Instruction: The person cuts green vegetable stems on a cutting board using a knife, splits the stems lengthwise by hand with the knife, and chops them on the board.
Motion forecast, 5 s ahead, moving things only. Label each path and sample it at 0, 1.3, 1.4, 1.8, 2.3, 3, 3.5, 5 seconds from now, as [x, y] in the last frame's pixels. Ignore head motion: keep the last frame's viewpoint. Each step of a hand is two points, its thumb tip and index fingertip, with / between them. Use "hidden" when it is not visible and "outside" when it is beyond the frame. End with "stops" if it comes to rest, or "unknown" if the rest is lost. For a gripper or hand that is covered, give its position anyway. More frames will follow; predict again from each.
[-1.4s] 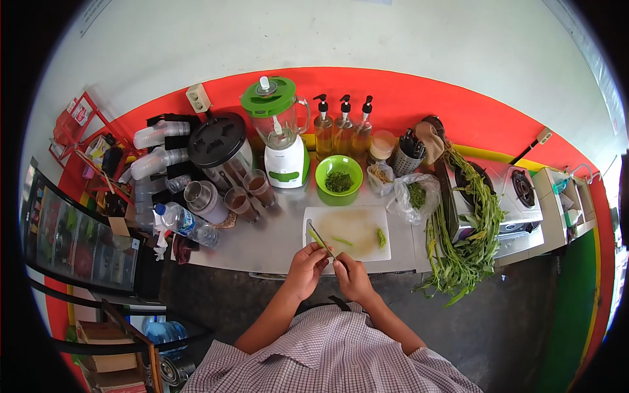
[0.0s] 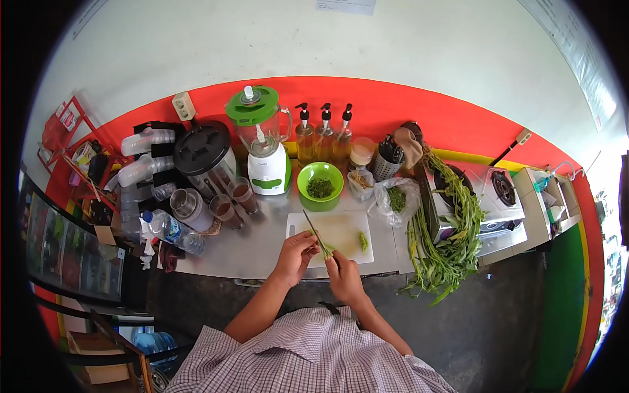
kitchen knife: [317, 237] [316, 220] [300, 223] [291, 217] [348, 210] [367, 224] [337, 248] [359, 251]
green vegetable stem: [324, 249] [271, 250] [268, 251] [285, 243] [340, 242] [366, 246] [336, 226] [365, 239]
left hand: [311, 236]/[318, 237] [264, 259]/[266, 260] [261, 260]/[262, 260] [277, 253]/[280, 252] [331, 254]/[333, 250] [360, 261]/[360, 261] [339, 235]/[339, 235] [363, 252]/[368, 251]
right hand: [327, 258]/[330, 264] [310, 236]/[313, 238] [295, 241]/[299, 246] [281, 247]/[285, 248] [336, 247]/[338, 246] [367, 251]/[370, 253] [353, 261]/[355, 261] [371, 268]/[369, 271]

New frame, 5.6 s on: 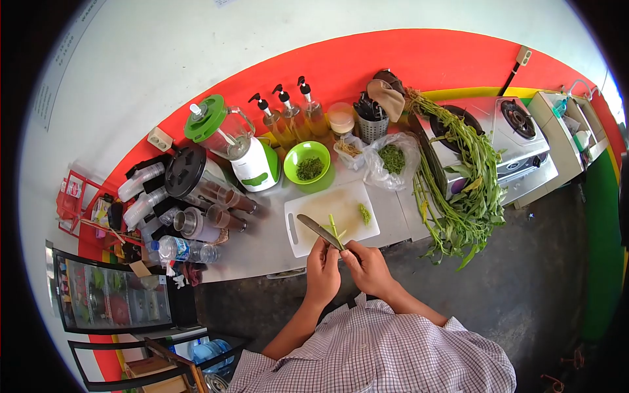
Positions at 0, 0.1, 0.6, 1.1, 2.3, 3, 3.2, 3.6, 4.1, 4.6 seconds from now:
kitchen knife: [325, 235] [324, 236] [321, 235] [319, 236] [359, 217] [339, 214] [324, 221] [327, 219] [331, 235] [338, 227]
green vegetable stem: [334, 229] [333, 230] [334, 236] [336, 238] [310, 226] [308, 229] [316, 227] [336, 236] [331, 245] [331, 251]
left hand: [334, 245]/[339, 236] [332, 246]/[338, 237] [329, 249]/[336, 250] [340, 254]/[341, 256] [313, 234]/[312, 237] [300, 237]/[295, 238] [313, 240]/[316, 239] [338, 256]/[339, 250] [333, 247]/[332, 239] [328, 253]/[325, 245]
right hand: [342, 254]/[345, 253] [341, 256]/[343, 253] [345, 258]/[342, 241] [347, 258]/[343, 236] [364, 230]/[357, 231] [347, 230]/[343, 234] [340, 238]/[336, 241] [339, 245]/[338, 242] [342, 258]/[344, 263] [344, 252]/[346, 255]

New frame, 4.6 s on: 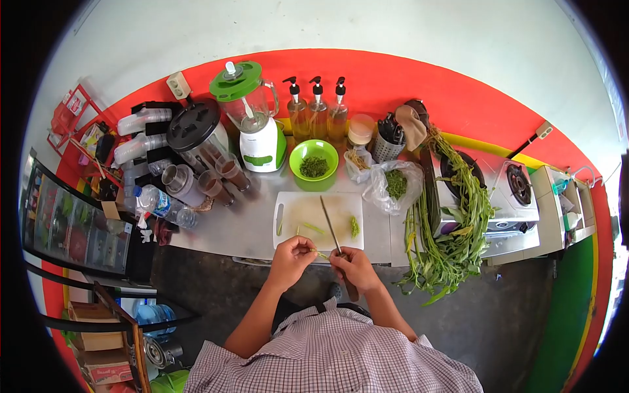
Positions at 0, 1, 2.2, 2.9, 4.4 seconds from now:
green vegetable stem: [318, 253] [332, 239] [324, 230] [326, 232] [328, 256]
left hand: [315, 254]/[315, 246] [327, 238]/[330, 234] [323, 234]/[326, 229] [324, 230]/[330, 229] [326, 246]/[331, 244]
right hand: [331, 258]/[332, 261] [346, 255]/[335, 266] [340, 254]/[332, 269] [340, 250]/[332, 266] [338, 250]/[323, 252]

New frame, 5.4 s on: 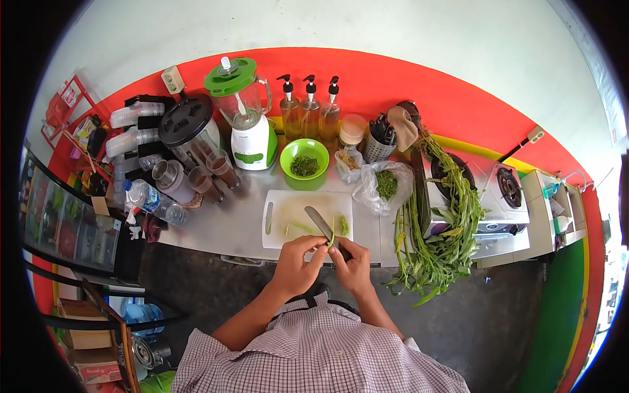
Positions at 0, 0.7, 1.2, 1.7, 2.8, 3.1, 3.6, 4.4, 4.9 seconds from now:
kitchen knife: [324, 228] [352, 223] [359, 231] [334, 221] [309, 225] [309, 234] [298, 239] [305, 248] [320, 252]
green vegetable stem: [330, 242] [333, 252] [285, 228] stops
thin green stem strip: [268, 226] [268, 226] [268, 224] [268, 222] [309, 211] [301, 214] [287, 220] [306, 235] [326, 242]
left hand: [325, 248]/[326, 241] [329, 264]/[326, 260] [281, 228]/[277, 232] [268, 227]/[266, 227] [311, 224]/[316, 217] [306, 230]/[308, 224] [291, 232]/[294, 229] [305, 249]/[309, 246] [320, 258]/[323, 247]
right hand: [331, 248]/[332, 240] [353, 236]/[340, 238] [359, 242]/[346, 249] [334, 237]/[324, 242] [319, 243]/[320, 239] [316, 249]/[316, 245] [307, 254]/[307, 250] [312, 263]/[314, 259] [324, 268]/[325, 262]

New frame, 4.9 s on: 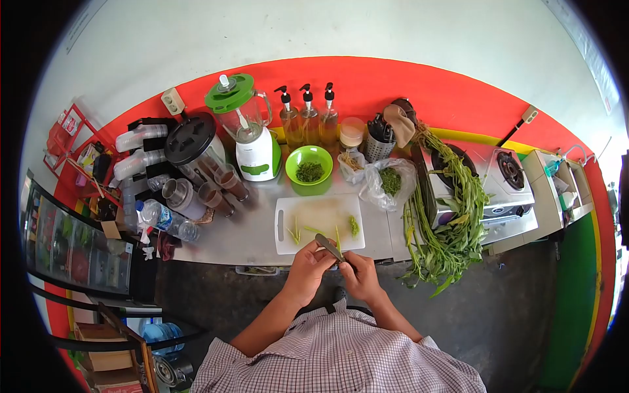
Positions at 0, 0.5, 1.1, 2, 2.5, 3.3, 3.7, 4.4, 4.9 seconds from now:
kitchen knife: [333, 251] [345, 246] [338, 239] [295, 224] [347, 220] [339, 197] [304, 184] [257, 218] [248, 227]
thin green stem strip: [338, 239] [351, 248] [345, 245] [295, 231] hidden hidden hidden hidden hidden
green vegetable stem: [312, 230] [312, 230] [312, 230] [312, 230] [319, 229] [321, 214] [298, 202] [251, 204] [236, 205]
left hand: [334, 255]/[336, 245] [344, 260]/[349, 253] [341, 258]/[345, 253] [290, 247]/[290, 246] [320, 233]/[322, 225] [318, 227]/[322, 222] [286, 225]/[291, 212] [246, 212]/[252, 205] [229, 212]/[236, 205]
right hand: [338, 265]/[339, 260] [350, 262]/[346, 256] [349, 255]/[345, 233] [304, 232]/[313, 221] [352, 237]/[350, 236] [324, 225]/[330, 221] [290, 220]/[298, 213] [268, 235]/[269, 234] [255, 241]/[257, 239]

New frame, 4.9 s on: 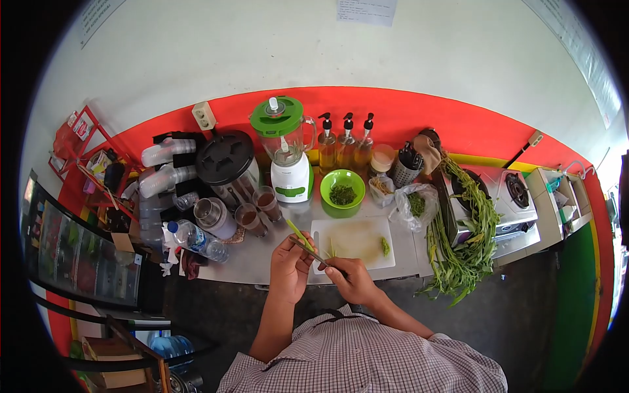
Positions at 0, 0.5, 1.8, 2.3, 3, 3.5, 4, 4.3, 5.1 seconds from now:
kitchen knife: [316, 255] [320, 250] [322, 259] [312, 246] [346, 225] [357, 229] [372, 234] [346, 234] [323, 252]
green vegetable stem: [299, 234] [306, 239] [314, 250] [324, 242] [330, 247] [327, 252] stops
left hand: [301, 243]/[305, 235] [306, 243]/[313, 241] [307, 250]/[312, 246] [321, 255]/[324, 255] [327, 262]/[326, 259] [330, 256]/[331, 251] [325, 252]/[325, 249] stops
right hand: [325, 269]/[324, 266] [330, 265]/[324, 268] [332, 274]/[323, 280] [336, 267]/[338, 259] [343, 249]/[340, 251] [355, 251]/[357, 255] [366, 250]/[368, 253] [349, 250]/[349, 252] [338, 266]/[340, 265]

